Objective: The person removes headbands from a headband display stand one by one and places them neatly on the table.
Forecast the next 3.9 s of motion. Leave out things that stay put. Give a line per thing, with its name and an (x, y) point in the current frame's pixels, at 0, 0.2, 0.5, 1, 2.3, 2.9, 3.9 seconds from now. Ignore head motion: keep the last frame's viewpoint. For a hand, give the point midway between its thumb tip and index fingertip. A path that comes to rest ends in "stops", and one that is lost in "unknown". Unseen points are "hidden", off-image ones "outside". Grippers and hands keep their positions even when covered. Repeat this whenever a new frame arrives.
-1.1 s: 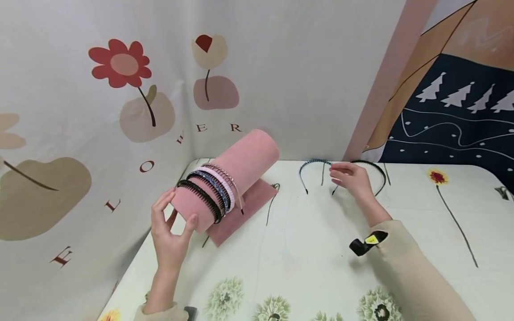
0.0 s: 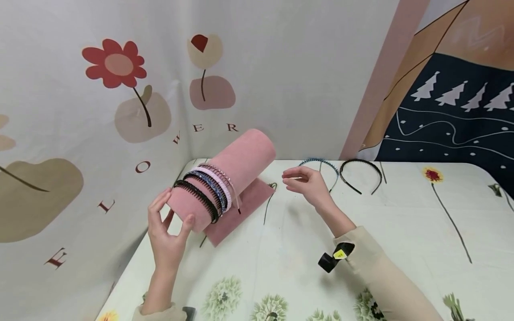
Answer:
thin pink beaded headband: (224, 176) (224, 176) (224, 176) (224, 176) (225, 168) (228, 164) (236, 152)
right hand: (277, 176) (268, 177) (256, 180) (233, 186) (233, 186) (238, 182) (247, 171)

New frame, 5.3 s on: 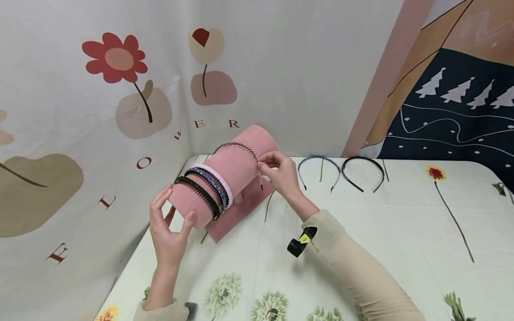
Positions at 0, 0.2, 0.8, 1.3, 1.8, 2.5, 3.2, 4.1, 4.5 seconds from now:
thin pink beaded headband: (243, 145) (243, 145) (246, 142) (258, 128) (266, 125) (281, 129) (300, 132) (325, 137) (333, 139)
right hand: (253, 163) (253, 162) (257, 156) (268, 149) (275, 148) (289, 150) (314, 155) (341, 162) (350, 163)

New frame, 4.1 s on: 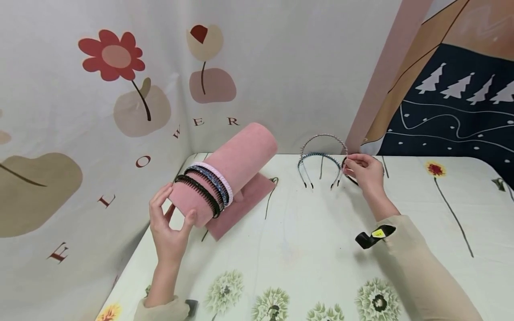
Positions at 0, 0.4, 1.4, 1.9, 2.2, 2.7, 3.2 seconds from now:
thin pink beaded headband: (324, 135) (333, 137) (367, 136) (386, 136) (395, 138) (402, 140) (406, 140)
right hand: (341, 159) (350, 160) (384, 162) (404, 164) (412, 166) (420, 167) (425, 167)

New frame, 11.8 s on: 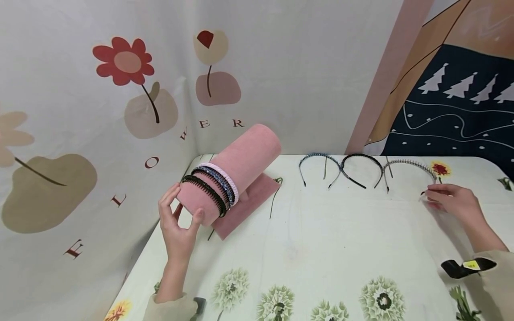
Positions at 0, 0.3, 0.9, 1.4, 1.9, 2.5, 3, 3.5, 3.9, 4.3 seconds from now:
right hand: (424, 190) (425, 191) (428, 189) (422, 187) (421, 190) (410, 193) (406, 195) (401, 196) (389, 197) (371, 195)

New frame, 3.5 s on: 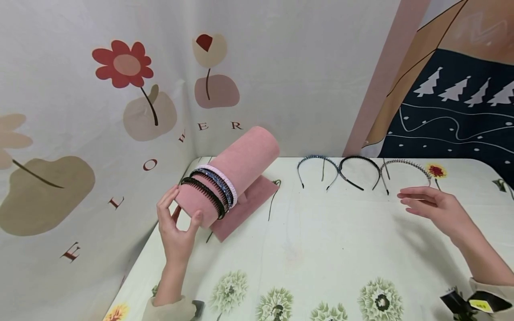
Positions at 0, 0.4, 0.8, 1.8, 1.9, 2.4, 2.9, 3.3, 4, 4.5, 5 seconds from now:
right hand: (398, 197) (387, 198) (368, 196) (304, 195) (297, 196) (270, 199) (251, 197) (238, 196) (228, 194) (230, 192) (235, 188)

